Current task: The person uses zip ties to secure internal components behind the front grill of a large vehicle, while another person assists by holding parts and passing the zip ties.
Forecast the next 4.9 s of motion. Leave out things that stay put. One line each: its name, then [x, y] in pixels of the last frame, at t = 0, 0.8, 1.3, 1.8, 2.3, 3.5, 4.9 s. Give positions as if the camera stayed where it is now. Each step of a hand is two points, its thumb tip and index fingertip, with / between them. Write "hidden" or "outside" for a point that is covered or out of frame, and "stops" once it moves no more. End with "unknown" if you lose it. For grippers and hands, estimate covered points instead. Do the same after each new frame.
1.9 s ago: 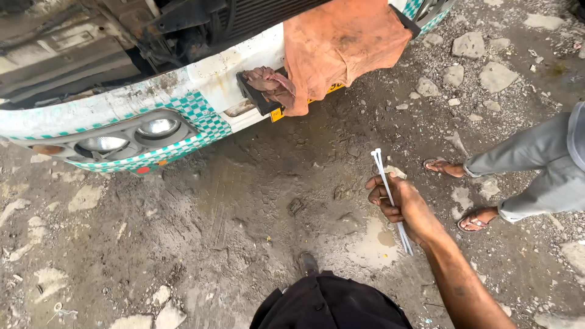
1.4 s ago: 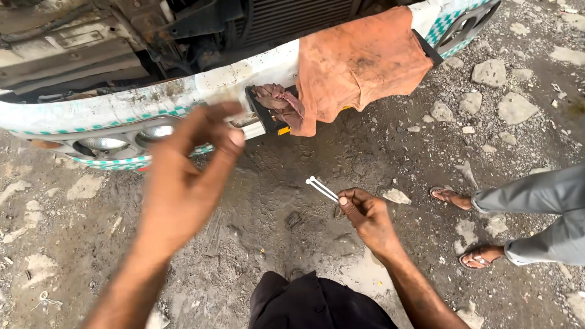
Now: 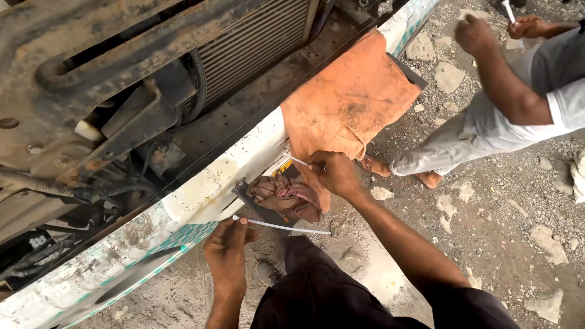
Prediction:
white zip tie: [282, 227] [281, 194] [298, 143] [312, 141] [347, 153] [456, 146] [432, 82]
white zip tie: [307, 164] [333, 151] [345, 152] [345, 152] [345, 152] [345, 152] hidden
left hand: [242, 221]/[245, 221] [238, 184]/[240, 182] [255, 165]/[254, 166] [258, 168]/[259, 169] [292, 171]/[293, 169] [413, 157]/[410, 155] [394, 87]/[392, 89]
right hand: [313, 167]/[310, 161] [320, 155]/[317, 144] [291, 154]/[281, 147] [313, 140]/[301, 139] [359, 151]/[347, 148] [468, 144]/[456, 142] [447, 76]/[434, 81]

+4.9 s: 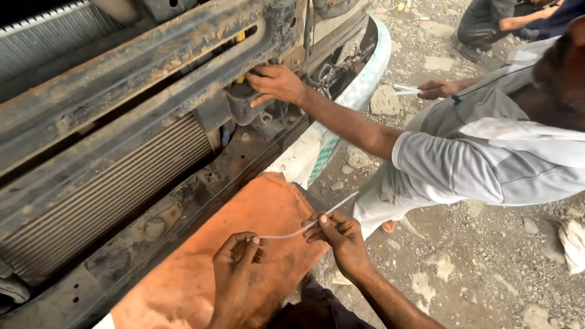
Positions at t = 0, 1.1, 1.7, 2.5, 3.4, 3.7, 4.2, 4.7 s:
white zip tie: [309, 226] [332, 174] [280, 147] [284, 144] [283, 144] [283, 141] [283, 136] [279, 143]
left hand: [257, 243]/[260, 241] [261, 172]/[254, 163] [249, 136]/[241, 132] [248, 137]/[232, 123] [246, 134]/[238, 127] [242, 132]/[237, 126] [236, 137]/[230, 125] [243, 134]/[230, 122]
right hand: [324, 219]/[312, 222] [330, 175]/[321, 179] [278, 144]/[274, 149] [283, 141]/[279, 142] [282, 139]/[279, 141] [283, 137]/[279, 139] [283, 132]/[279, 134] [277, 137]/[275, 140]

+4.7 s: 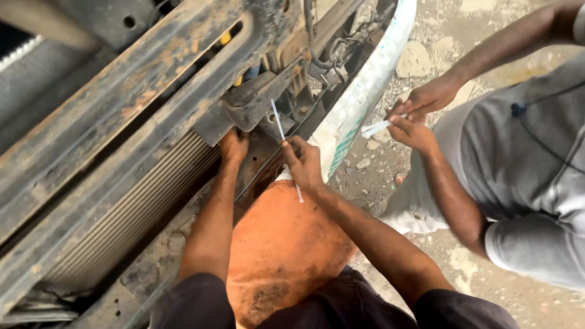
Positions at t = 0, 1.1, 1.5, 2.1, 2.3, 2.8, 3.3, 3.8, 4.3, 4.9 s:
white zip tie: [286, 150] [286, 163] [271, 142] [270, 152] [270, 155] [270, 162] [271, 164] stops
left hand: [248, 131]/[232, 119] [247, 133]/[238, 126] [250, 135]/[237, 126] [251, 135]/[239, 130] [250, 135]/[243, 133] stops
right hand: [284, 144]/[281, 146] [280, 154]/[278, 158] [278, 150]/[274, 149] [261, 140]/[267, 137] [258, 137]/[261, 135] [256, 137]/[258, 134] [253, 133]/[256, 130] [255, 135]/[257, 130] [254, 135]/[259, 132] [256, 138]/[254, 132]

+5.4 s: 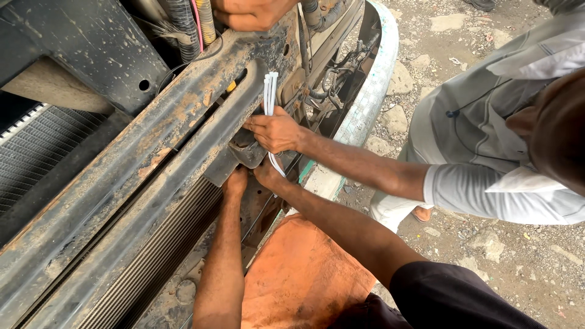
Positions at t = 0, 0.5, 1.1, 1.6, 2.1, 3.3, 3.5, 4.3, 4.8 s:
left hand: [244, 163]/[241, 161] [244, 161]/[240, 159] [246, 160]/[242, 154] [246, 158]/[243, 154] [241, 159]/[235, 152] [231, 174]/[228, 176] [239, 180]/[228, 182] [235, 175]/[220, 171] [229, 172]/[219, 170]
right hand: [253, 163]/[254, 152] [254, 164]/[254, 156] [250, 161]/[252, 155] [250, 163]/[250, 157] [248, 158]/[250, 158] [264, 167]/[257, 173] [265, 165]/[263, 169] [270, 162]/[267, 162] [274, 165]/[270, 163]

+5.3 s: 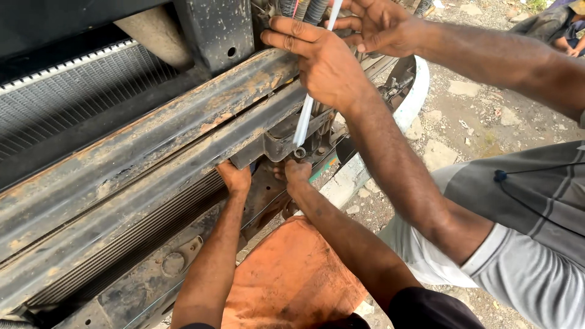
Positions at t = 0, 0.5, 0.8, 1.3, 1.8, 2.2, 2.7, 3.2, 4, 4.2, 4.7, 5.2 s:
left hand: [247, 153]/[235, 149] [265, 157]/[259, 151] [267, 154]/[268, 154] [270, 146]/[269, 141] [261, 148]/[259, 145] [252, 152]/[250, 150] [253, 154]/[236, 152] [254, 159]/[251, 155] [266, 161]/[260, 156] stops
right hand: [288, 161]/[285, 157] [286, 160]/[283, 155] [288, 156]/[287, 153] [287, 148]/[285, 151] [288, 148]/[285, 153] [288, 147]/[287, 150] [288, 147]/[286, 152] [284, 151]/[281, 154] [283, 159]/[278, 161] stops

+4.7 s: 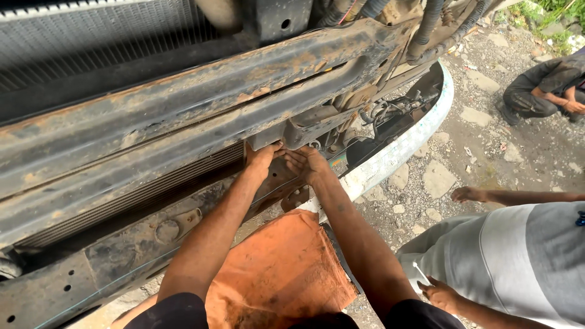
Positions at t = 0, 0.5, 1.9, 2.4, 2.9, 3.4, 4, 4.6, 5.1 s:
white zip tie: [245, 151] [244, 151] hidden hidden hidden hidden hidden [287, 138] [287, 138]
left hand: [281, 143]/[277, 136] [280, 143]/[274, 136] [286, 142]/[277, 135] [275, 129]/[263, 122] [278, 130]/[266, 123] [274, 129]/[265, 122] [265, 146]/[264, 144] [261, 186]/[253, 170] [129, 319]/[114, 299]
right hand: [298, 145]/[292, 147] [296, 145]/[291, 146] [292, 146]/[290, 145] [298, 150]/[298, 147] [294, 147]/[295, 144] [294, 151]/[294, 142] [308, 161]/[307, 149] [387, 234]/[394, 220] [459, 274]/[454, 261]

